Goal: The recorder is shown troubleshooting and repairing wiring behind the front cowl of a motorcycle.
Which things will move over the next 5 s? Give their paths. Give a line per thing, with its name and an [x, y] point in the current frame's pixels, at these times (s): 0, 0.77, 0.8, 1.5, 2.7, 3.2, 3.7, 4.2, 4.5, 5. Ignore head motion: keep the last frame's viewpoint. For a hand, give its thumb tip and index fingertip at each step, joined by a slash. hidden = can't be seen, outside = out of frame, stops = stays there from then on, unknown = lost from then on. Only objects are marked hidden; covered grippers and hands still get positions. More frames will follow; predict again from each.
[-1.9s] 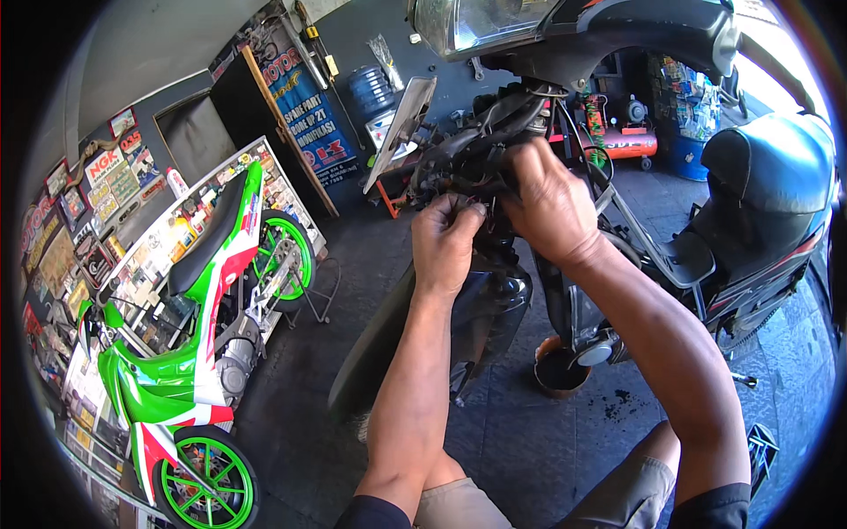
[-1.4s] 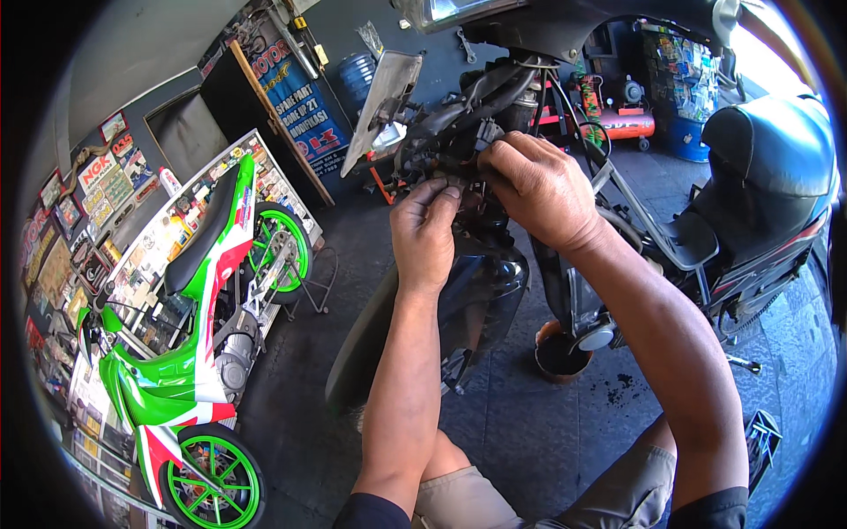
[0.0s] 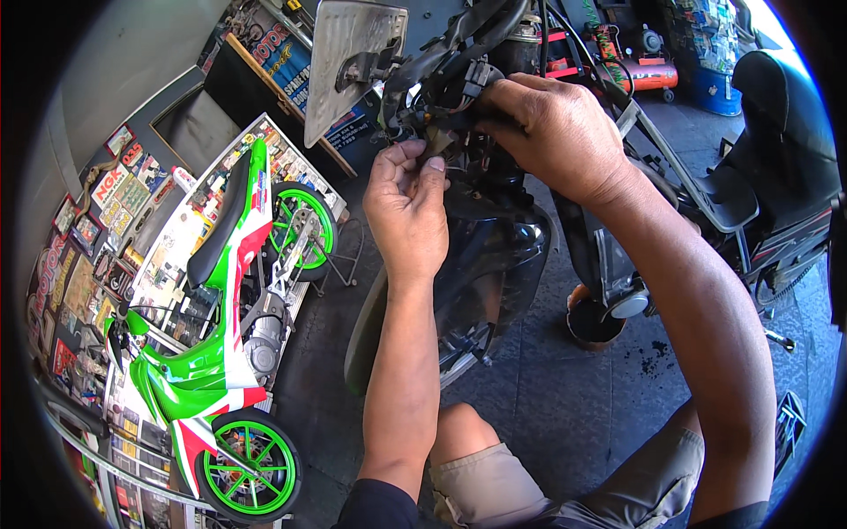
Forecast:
small wire connector with pale sleeve: [434, 143] [433, 142] [433, 142] [438, 148] [446, 151] [454, 154] [439, 143] [429, 147] [437, 154] [436, 147]
left hand: [435, 160]/[422, 145] [441, 150]/[444, 144] [444, 152]/[445, 147] [441, 174]/[439, 171] [457, 178]/[457, 171] [463, 174]/[451, 175] [452, 156]/[451, 171] [407, 164]/[412, 166] [454, 170]/[433, 161] [437, 153]/[418, 139]

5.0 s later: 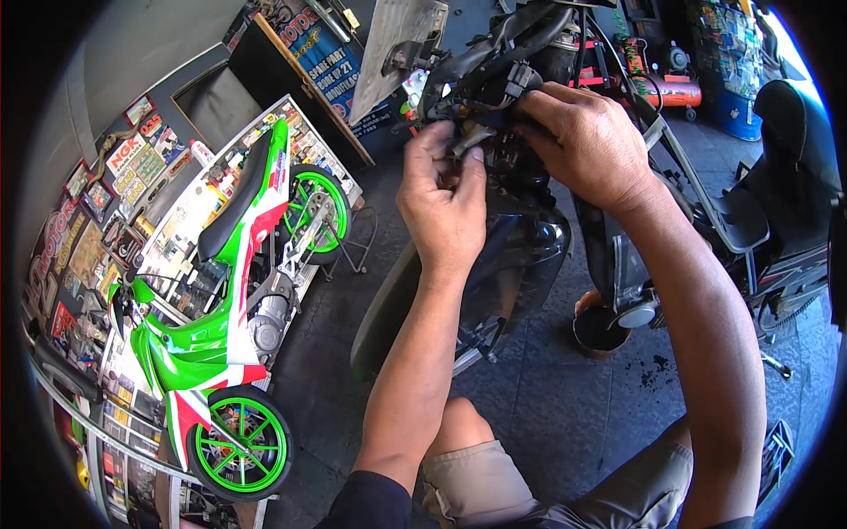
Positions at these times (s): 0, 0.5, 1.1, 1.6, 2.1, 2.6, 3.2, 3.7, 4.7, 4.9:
small wire connector with pale sleeve: [468, 140] [487, 159] [484, 151] [496, 142] [470, 136] [472, 140] [475, 137] [494, 136] hidden hidden
left hand: [469, 146]/[452, 131] [482, 158]/[490, 157] [472, 142]/[483, 142] [497, 140]/[489, 148] [456, 117]/[458, 125] [459, 131]/[461, 135] [469, 133]/[469, 127] [486, 134]/[492, 139] [468, 146]/[459, 128] [463, 149]/[455, 135]
right hand: [523, 126]/[524, 109] [524, 127]/[522, 107] [524, 129]/[525, 111] [526, 130]/[521, 110] [527, 126]/[527, 112] [520, 156]/[513, 150] [523, 149]/[505, 132] [526, 151]/[515, 139] [514, 115]/[533, 63] [518, 98]/[525, 74]

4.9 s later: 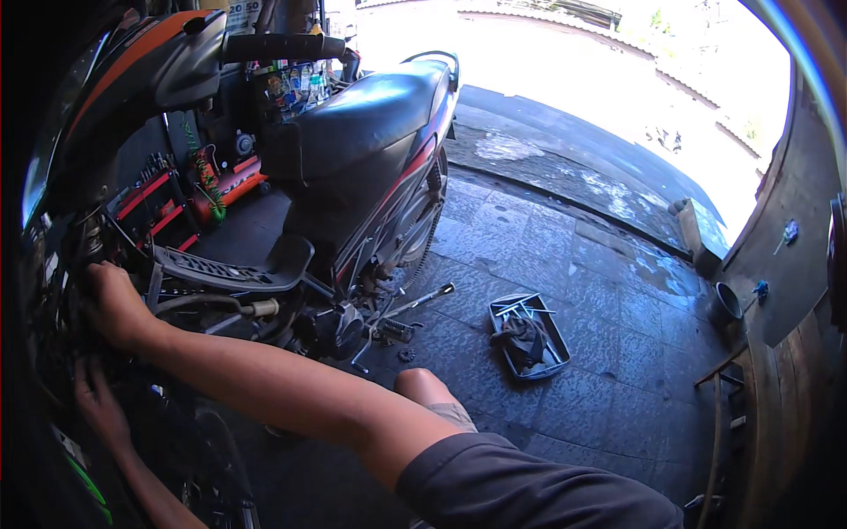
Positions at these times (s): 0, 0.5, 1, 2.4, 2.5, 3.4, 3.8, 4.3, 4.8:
wiring harness with black rubber cover: hidden [101, 314] [86, 323] [83, 332] [80, 343] [97, 338] [96, 325] [93, 340] [89, 341]
small wire connector with pale sleeve: hidden [104, 356] hidden [72, 379] [79, 389] hidden hidden hidden hidden
left hand: [91, 362]/[83, 351] [103, 356]/[105, 354] [95, 339]/[65, 324] [72, 379]/[60, 366] [78, 398]/[69, 389] [81, 360]/[67, 348] [75, 333]/[59, 331] [84, 338]/[59, 316] [63, 318]/[63, 309]
right hand: [93, 301]/[90, 276] [93, 288]/[95, 276] [95, 312]/[93, 299] [79, 294]/[97, 298] [75, 316]/[99, 303] [82, 278]/[100, 289] [83, 272]/[98, 282] [84, 303]/[84, 284] [80, 303]/[89, 293]

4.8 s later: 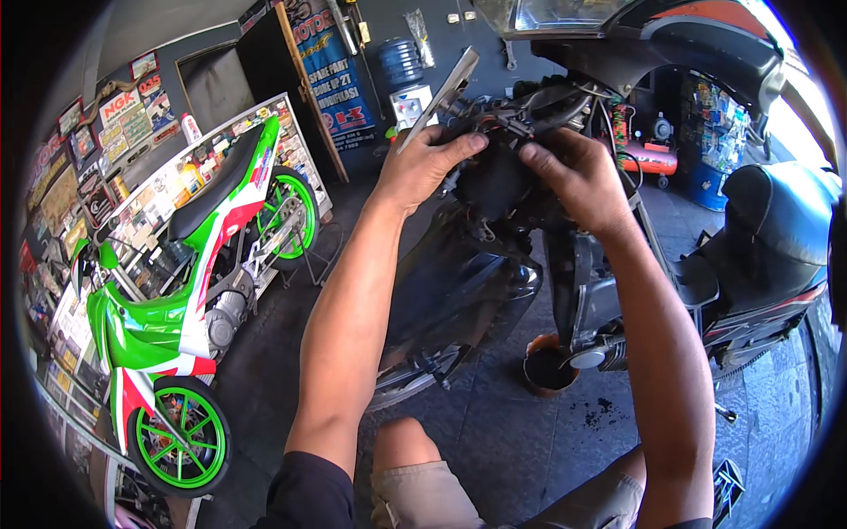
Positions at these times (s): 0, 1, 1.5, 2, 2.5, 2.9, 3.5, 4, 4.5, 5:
left hand: [479, 139]/[473, 132] [497, 167]/[480, 132] [501, 166]/[483, 134] [491, 173]/[455, 141] [493, 161]/[493, 144] [492, 153]/[485, 141] [490, 157]/[482, 151] [495, 146]/[475, 152] [499, 140]/[473, 146] [487, 157]/[495, 137]
right hand: [523, 148]/[528, 147] [557, 130]/[577, 103] [549, 116]/[531, 88] [553, 113]/[542, 95] [552, 118]/[537, 93] [544, 114]/[549, 106] [551, 120]/[539, 100] stops

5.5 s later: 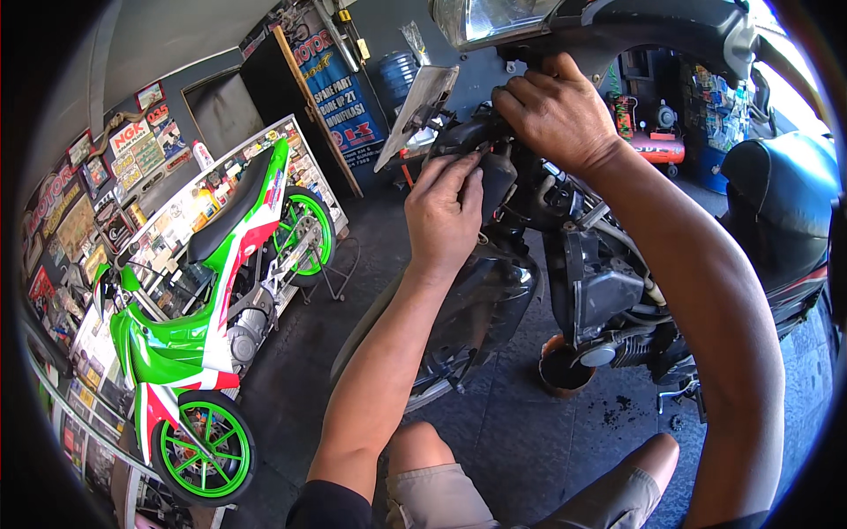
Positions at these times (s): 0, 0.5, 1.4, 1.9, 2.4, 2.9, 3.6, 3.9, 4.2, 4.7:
small wire connector with pale sleeve: hidden hidden hidden hidden [451, 188] [462, 213] [466, 217] [474, 223] [478, 221] hidden
left hand: [472, 170]/[476, 152] [464, 160]/[467, 147] [513, 182]/[478, 150] [514, 187]/[479, 154] [453, 190]/[452, 182] [461, 205]/[461, 193] [470, 214]/[467, 205] [485, 218]/[480, 208] [490, 218]/[486, 209] [492, 212]/[492, 203]
right hand: [515, 108]/[515, 103] [513, 112]/[507, 98] [509, 107]/[512, 103] [511, 107]/[511, 101] [526, 194]/[524, 132] [481, 231]/[499, 141] [500, 178]/[528, 163] [492, 162]/[519, 165] [496, 151]/[522, 155] [502, 141]/[524, 141]

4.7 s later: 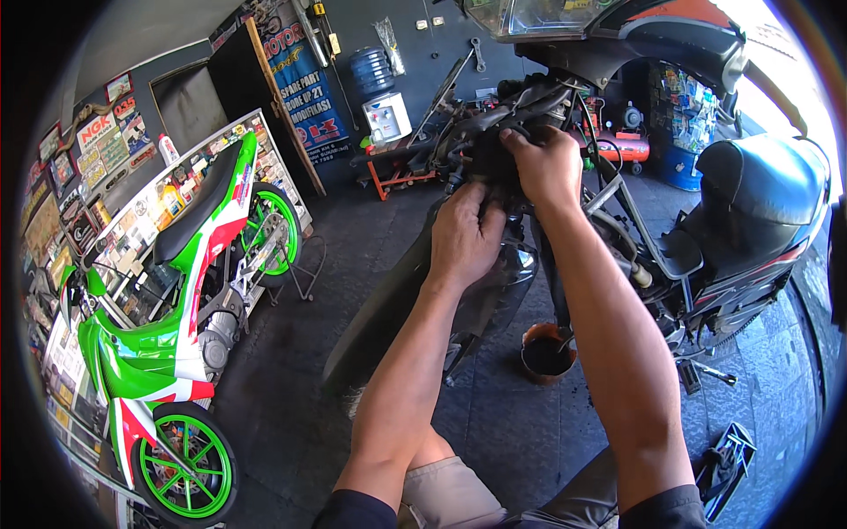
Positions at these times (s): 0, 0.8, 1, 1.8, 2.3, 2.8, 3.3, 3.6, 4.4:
wiring harness with black rubber cover: [495, 159] [499, 161] [499, 157] [507, 150] [507, 150] [507, 150] [507, 150] [507, 150] [516, 139]
small wire connector with pale sleeve: hidden hidden hidden [505, 191] [487, 184] [468, 173] [486, 164] stops
left hand: [497, 199]/[494, 190] [520, 207]/[506, 209] [519, 205]/[508, 209] [493, 189]/[501, 207] [483, 175]/[493, 180] [458, 156]/[467, 165] [487, 151]/[489, 167] [498, 148]/[495, 163] [490, 154]/[489, 169]
right hand: [507, 132]/[522, 133] [508, 138]/[526, 161] [519, 128]/[532, 138] [533, 196]/[522, 185] [508, 187]/[501, 187] [527, 191]/[518, 194] [530, 190]/[525, 191] [527, 189]/[537, 178] [528, 157]/[523, 131]

